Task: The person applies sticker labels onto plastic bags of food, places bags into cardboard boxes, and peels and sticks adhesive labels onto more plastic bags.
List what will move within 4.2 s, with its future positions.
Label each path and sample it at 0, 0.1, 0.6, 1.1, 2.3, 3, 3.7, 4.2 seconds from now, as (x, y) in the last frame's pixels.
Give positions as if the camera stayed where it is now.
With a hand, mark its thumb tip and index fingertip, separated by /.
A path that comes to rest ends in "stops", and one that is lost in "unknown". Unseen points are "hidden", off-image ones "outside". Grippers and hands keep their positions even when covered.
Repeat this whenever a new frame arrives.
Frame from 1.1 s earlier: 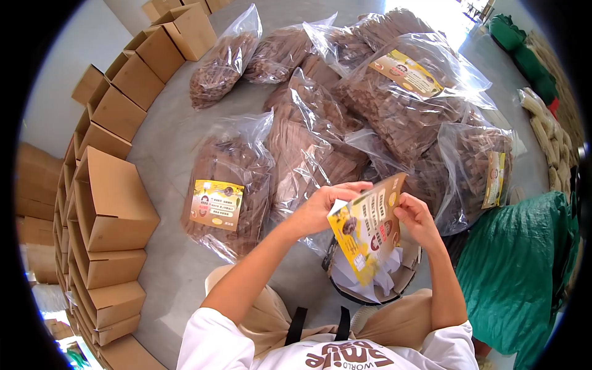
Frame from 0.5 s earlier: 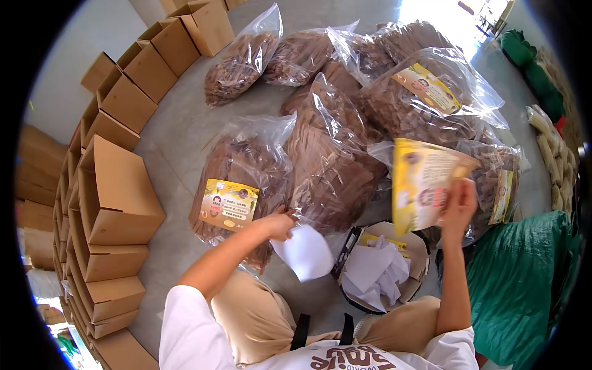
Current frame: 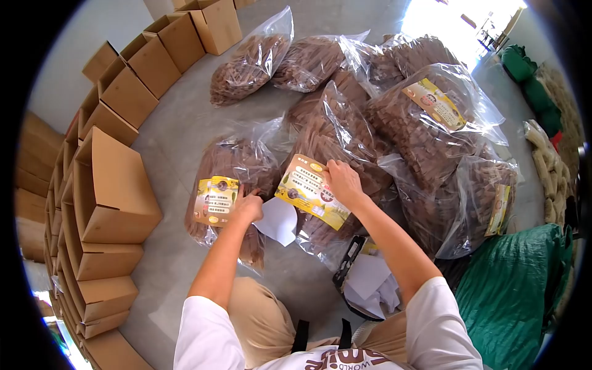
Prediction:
yellow and orange sticker label: (313, 191) (316, 190) (321, 184) (340, 192) stops
white backing sheet: (278, 220) (276, 218) (299, 210) (315, 234) (383, 222) (356, 238) (379, 296) (384, 291)
yellow and orange sticker label: hidden hidden hidden hidden hidden (383, 269) (402, 272) (421, 276)
left hand: (257, 212)/(260, 204) (256, 212)/(259, 204) (292, 188)/(310, 169) (306, 215)/(311, 211) (394, 186)/(393, 184) (351, 203)/(353, 198) (411, 279)/(407, 277) (412, 253)/(410, 257)
right hand: (326, 173)/(328, 169) (327, 173)/(329, 168) (329, 187)/(326, 166) (358, 233)/(348, 217) (408, 263)/(404, 259) (389, 278)/(392, 278) (421, 280)/(425, 280) (437, 280)/(441, 274)

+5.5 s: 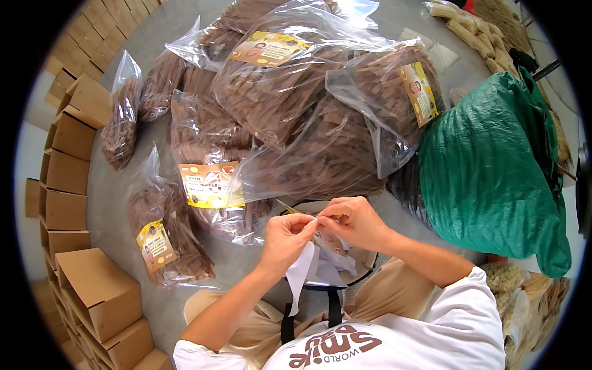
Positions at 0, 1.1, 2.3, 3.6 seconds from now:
white backing sheet: (300, 269) (304, 269) hidden (207, 266)
yellow and orange sticker label: (327, 239) (328, 245) (307, 240) (373, 158)
white backing sheet: hidden hidden (277, 222) (243, 237)
left hand: (315, 222)/(320, 223) (320, 225)/(323, 227) (302, 233)/(308, 222) (228, 224)/(232, 223)
right hand: (325, 223)/(321, 219) (331, 224)/(329, 222) (344, 223)/(345, 220) (386, 154)/(384, 155)

